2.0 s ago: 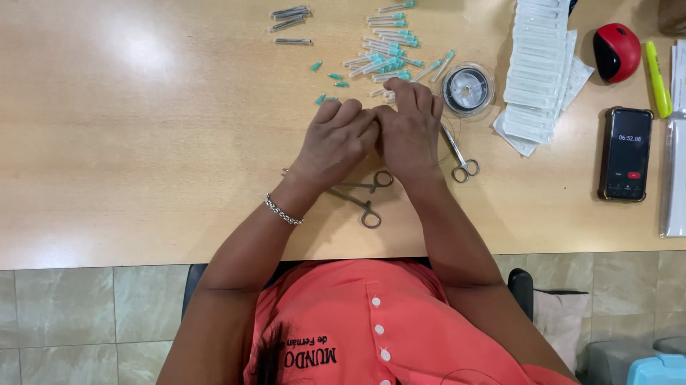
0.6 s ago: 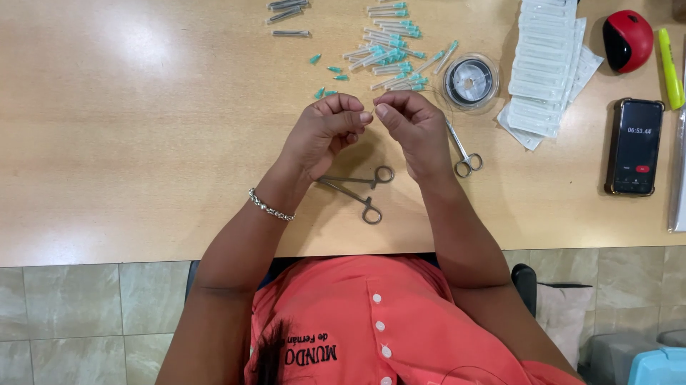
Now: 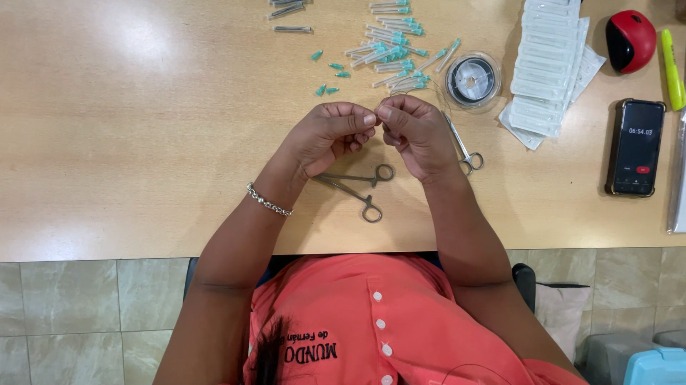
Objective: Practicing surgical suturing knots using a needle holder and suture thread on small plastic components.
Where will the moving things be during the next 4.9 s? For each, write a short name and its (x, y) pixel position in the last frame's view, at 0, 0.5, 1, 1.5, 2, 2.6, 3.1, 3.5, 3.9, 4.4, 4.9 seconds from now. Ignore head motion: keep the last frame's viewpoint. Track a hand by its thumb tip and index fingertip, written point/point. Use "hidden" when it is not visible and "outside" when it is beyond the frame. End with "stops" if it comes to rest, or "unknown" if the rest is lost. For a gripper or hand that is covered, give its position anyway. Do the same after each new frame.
steel needle holder: (349, 185) (349, 185) (349, 185) (349, 185) (349, 185) (349, 185) (349, 185) (339, 191) (346, 200) (367, 193) (388, 160)
black suture thread with needle: (435, 101) (430, 99) (431, 99) (433, 96) (433, 98) (434, 98) (415, 100) (404, 110) stops
left hand: (373, 121)/(374, 120) (370, 122)/(373, 120) (372, 124)/(373, 122) (373, 124)/(374, 122) (372, 124)/(373, 122) (372, 124)/(373, 122) (358, 109)/(359, 107) (348, 100)/(350, 99) (349, 99)/(351, 99) (350, 101)/(353, 100) (372, 119)/(374, 116)
right hand: (379, 110)/(382, 113) (388, 104)/(378, 99) (386, 100)/(383, 103) (389, 101)/(386, 102) (382, 108)/(382, 109) (386, 106)/(385, 107) (372, 125)/(367, 115) (367, 214)/(361, 189) (388, 226)/(378, 188) (410, 219)/(406, 197) (422, 228)/(365, 218)

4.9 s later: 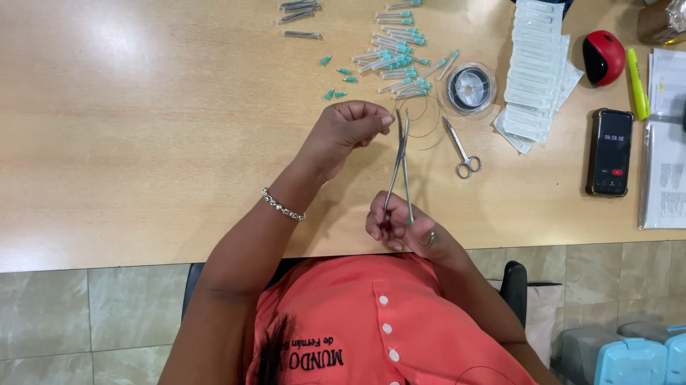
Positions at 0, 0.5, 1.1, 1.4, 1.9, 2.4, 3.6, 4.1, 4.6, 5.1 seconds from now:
steel needle holder: (402, 163) (408, 157) (409, 156) (408, 155) (411, 154) (393, 174) (376, 116) stops
black suture thread with needle: (420, 118) (420, 118) (419, 117) (418, 117) (418, 118) (404, 131) (404, 123) (406, 117) (399, 119) (398, 121)
left hand: (388, 123)/(388, 120) (401, 136)/(401, 132) (398, 139)/(399, 132) (396, 140)/(398, 133) (391, 142)/(395, 135) (378, 112)/(380, 109) (364, 97)/(365, 89) (362, 103)/(365, 93) (364, 105)/(367, 94) (365, 99)/(368, 90)
right hand: (438, 227)/(374, 219) (457, 210)/(384, 212) (456, 213)/(392, 217) (444, 214)/(397, 220) (442, 202)/(394, 218) (427, 231)/(373, 230) (425, 159)/(358, 177) (433, 161)/(372, 181) (442, 166)/(372, 184) (428, 168)/(372, 185)

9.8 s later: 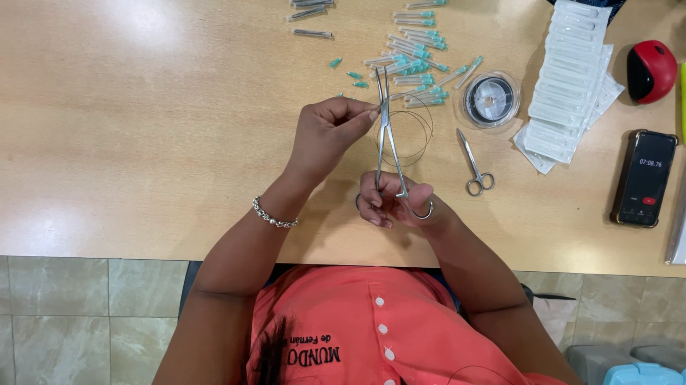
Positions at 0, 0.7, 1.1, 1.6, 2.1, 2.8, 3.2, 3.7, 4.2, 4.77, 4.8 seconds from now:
left hand: (372, 115)/(379, 108) (371, 116)/(374, 111) (372, 116)/(373, 105) (370, 115)/(371, 106) (371, 117)/(372, 109) (370, 114)/(373, 106) (365, 106)/(366, 100) (379, 114)/(380, 106) (373, 117)/(375, 106) stops
right hand: (438, 189)/(375, 204) (435, 186)/(384, 204) (431, 191)/(383, 203) (435, 188)/(378, 203) (435, 188)/(380, 205) (429, 183)/(385, 202) (436, 183)/(367, 199) (440, 186)/(368, 203) (427, 184)/(376, 201) stops

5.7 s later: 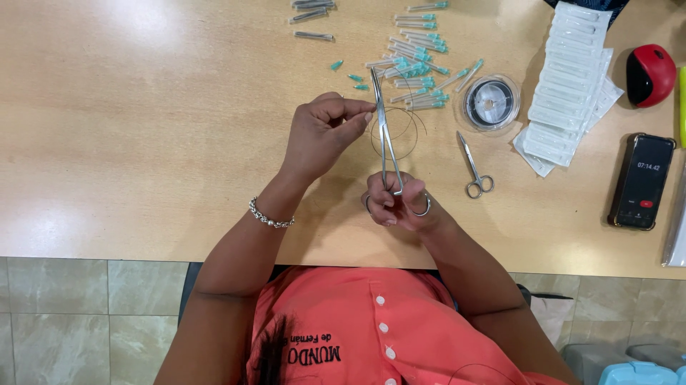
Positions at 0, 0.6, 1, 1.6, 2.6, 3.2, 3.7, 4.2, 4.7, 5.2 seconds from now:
steel needle holder: (385, 136) (386, 135) (386, 137) (397, 137) (369, 210) stops
black suture thread with needle: (396, 130) (397, 130) (397, 128) (391, 134) (363, 209) (378, 197) (377, 197) (372, 201) (377, 197) (378, 191)
left hand: (367, 120)/(372, 107) (367, 120)/(373, 105) (369, 120)/(373, 108) (368, 118)/(373, 106) (352, 108)/(354, 96) (387, 137)/(390, 130) (381, 138)/(388, 132) (379, 135)/(383, 132) (374, 132)/(379, 116) (352, 114)/(359, 88)
right hand: (428, 181)/(389, 202) (429, 182)/(390, 203) (435, 184)/(385, 204) (449, 194)/(373, 196) (403, 249)/(403, 199) (394, 132)/(396, 124) (400, 123)/(398, 125) (388, 122)/(391, 120) (386, 143)/(383, 141) (371, 143)/(370, 144)

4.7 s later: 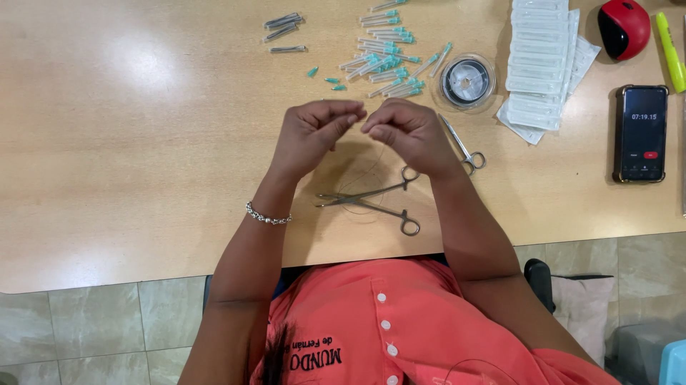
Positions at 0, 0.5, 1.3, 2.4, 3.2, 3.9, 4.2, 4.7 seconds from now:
black suture thread with needle: (369, 182) (370, 177) (362, 179) (357, 138) (372, 130) (360, 103) stops
left hand: (355, 121)/(358, 105) (332, 108)/(335, 83) (354, 114)/(354, 91) (358, 132)/(365, 117) (365, 142)/(374, 128) (354, 115)/(360, 111) (354, 114)/(366, 108) (350, 113)/(361, 102)
right hand: (367, 128)/(364, 127) (355, 132)/(355, 133) (360, 140)/(359, 139) (371, 113)/(368, 114) (379, 102)/(377, 104) (364, 109)/(364, 111) (364, 106)/(366, 113) (363, 113)/(368, 118)

